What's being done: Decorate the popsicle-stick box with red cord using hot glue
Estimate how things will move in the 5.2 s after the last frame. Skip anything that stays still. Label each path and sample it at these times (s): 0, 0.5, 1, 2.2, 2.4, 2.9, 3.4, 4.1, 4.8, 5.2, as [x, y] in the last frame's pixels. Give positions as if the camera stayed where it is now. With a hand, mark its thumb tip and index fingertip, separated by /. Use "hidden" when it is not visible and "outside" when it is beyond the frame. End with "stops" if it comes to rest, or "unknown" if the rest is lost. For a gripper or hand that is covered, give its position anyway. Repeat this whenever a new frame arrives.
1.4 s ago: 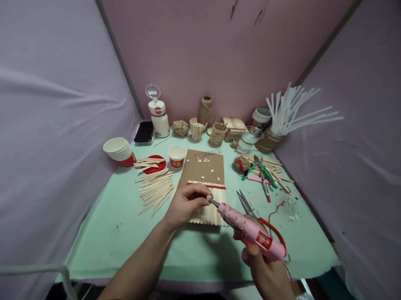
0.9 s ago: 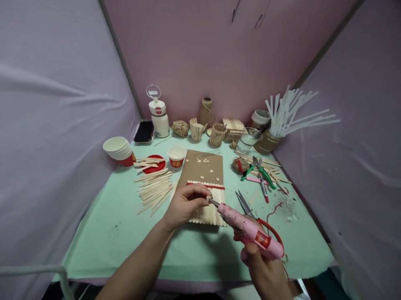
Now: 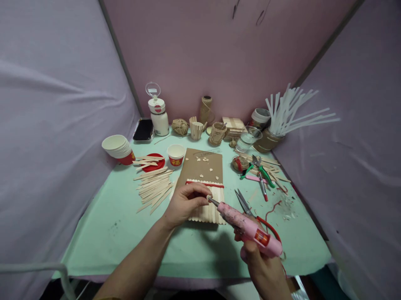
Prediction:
pink hot glue gun: [249, 229] [249, 230] [249, 230] [283, 230] [288, 230] stops
small wooden heart piece: [209, 197] [209, 198] [209, 197] [207, 192] [210, 197] [211, 197] [199, 198] [196, 192] stops
left hand: [213, 201]/[209, 195] [212, 201]/[209, 196] [212, 200]/[209, 195] [207, 194]/[209, 191] [209, 199]/[214, 199] [207, 208]/[213, 206] [184, 214]/[194, 173] [184, 220]/[195, 178] stops

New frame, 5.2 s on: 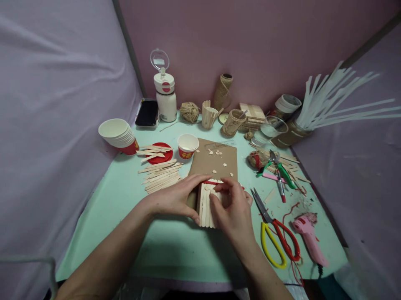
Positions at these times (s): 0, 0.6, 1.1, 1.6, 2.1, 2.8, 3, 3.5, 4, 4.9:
popsicle-stick box with red cord: [219, 203] [220, 204] [220, 204] [221, 204] [220, 204] [220, 204] [220, 204] [221, 204] [218, 211] [219, 213]
left hand: [201, 223]/[213, 177] [201, 227]/[213, 177] [201, 225]/[212, 177] [201, 223]/[211, 176] [199, 220]/[211, 176] [200, 220]/[212, 176] [199, 220]/[211, 176] [203, 194]/[204, 173] [215, 191]/[212, 175] [216, 191]/[212, 177]
right hand: [216, 194]/[219, 181] [216, 194]/[218, 182] [215, 193]/[218, 181] [219, 203]/[216, 193] [217, 204]/[214, 193] [216, 205]/[213, 194] [218, 207]/[216, 192] [246, 196]/[242, 184] [246, 212]/[246, 197] [246, 210]/[243, 197]

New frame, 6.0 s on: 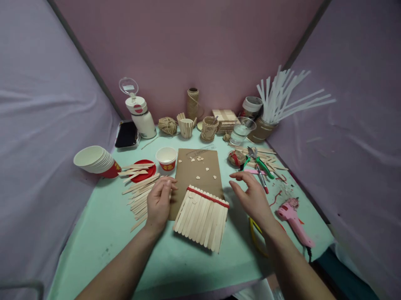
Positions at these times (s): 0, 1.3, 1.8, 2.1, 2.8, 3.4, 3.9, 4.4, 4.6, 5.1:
small wooden heart piece: hidden [199, 159] [200, 158] [194, 177] [196, 196] stops
left hand: [169, 181]/[175, 188] [170, 183]/[174, 183] [170, 183]/[173, 180] [180, 182]/[179, 181] [191, 216]/[191, 181] [192, 221]/[192, 181] stops
right hand: [232, 181]/[230, 178] [201, 156]/[201, 158] [201, 159]/[201, 158] [197, 179]/[197, 179] [199, 195]/[199, 197] stops

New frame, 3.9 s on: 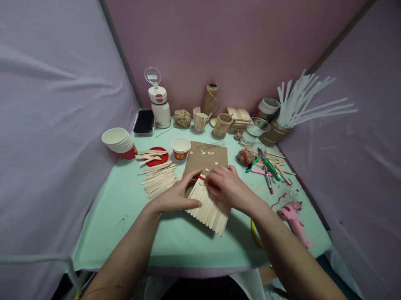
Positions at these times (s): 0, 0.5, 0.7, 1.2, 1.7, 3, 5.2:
pink hot glue gun: [294, 223] [294, 223] [294, 223] [294, 223] [294, 223] [294, 223] [252, 208]
small wooden heart piece: [206, 184] [206, 185] [206, 185] [206, 183] [214, 177] [249, 217] [208, 176]
left hand: [200, 205]/[203, 170] [200, 206]/[203, 170] [201, 206]/[203, 170] [200, 206]/[203, 171] [199, 197]/[199, 166] [251, 218]/[246, 211] [206, 179]/[204, 170]
right hand: [210, 184]/[208, 186] [209, 185]/[208, 186] [209, 185]/[209, 186] [208, 184]/[207, 186] [214, 176]/[214, 180] [252, 215]/[250, 219] [253, 226]/[244, 210]

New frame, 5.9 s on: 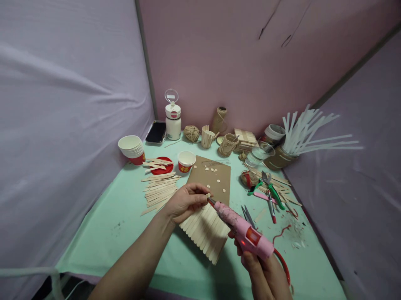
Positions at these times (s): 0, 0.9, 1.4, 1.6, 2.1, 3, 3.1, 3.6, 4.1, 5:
pink hot glue gun: [243, 230] [245, 232] [247, 234] [247, 233] [246, 233] [246, 233] [246, 233] [246, 233] [247, 233] [278, 256]
right hand: [245, 251]/[239, 229] [247, 254]/[240, 231] [249, 255]/[241, 232] [248, 255]/[241, 232] [249, 255]/[242, 232] [249, 255]/[242, 233] [249, 255]/[242, 233] [249, 255]/[241, 234] [250, 256]/[241, 233] [274, 272]/[258, 233]

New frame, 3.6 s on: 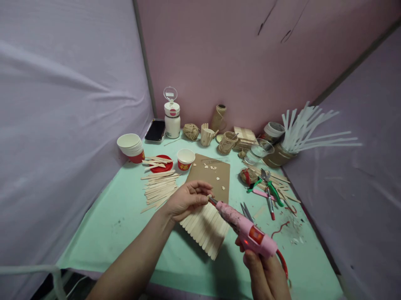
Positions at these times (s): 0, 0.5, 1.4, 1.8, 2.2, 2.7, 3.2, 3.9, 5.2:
pink hot glue gun: [245, 229] [245, 229] [275, 251] [301, 247] [301, 246] [300, 255] stops
left hand: [210, 200]/[210, 188] [210, 200]/[210, 188] [211, 200]/[210, 186] [215, 201]/[212, 186] [214, 201]/[213, 186] [205, 197]/[210, 184] [204, 198]/[212, 184] [203, 198]/[210, 185] [198, 214]/[203, 185]
right hand: [248, 250]/[239, 230] [248, 251]/[239, 229] [271, 266]/[257, 229] [296, 246]/[301, 241] [281, 233]/[288, 224] [219, 204]/[217, 201] [219, 210]/[217, 208] [215, 213]/[212, 209] [208, 201]/[202, 200]

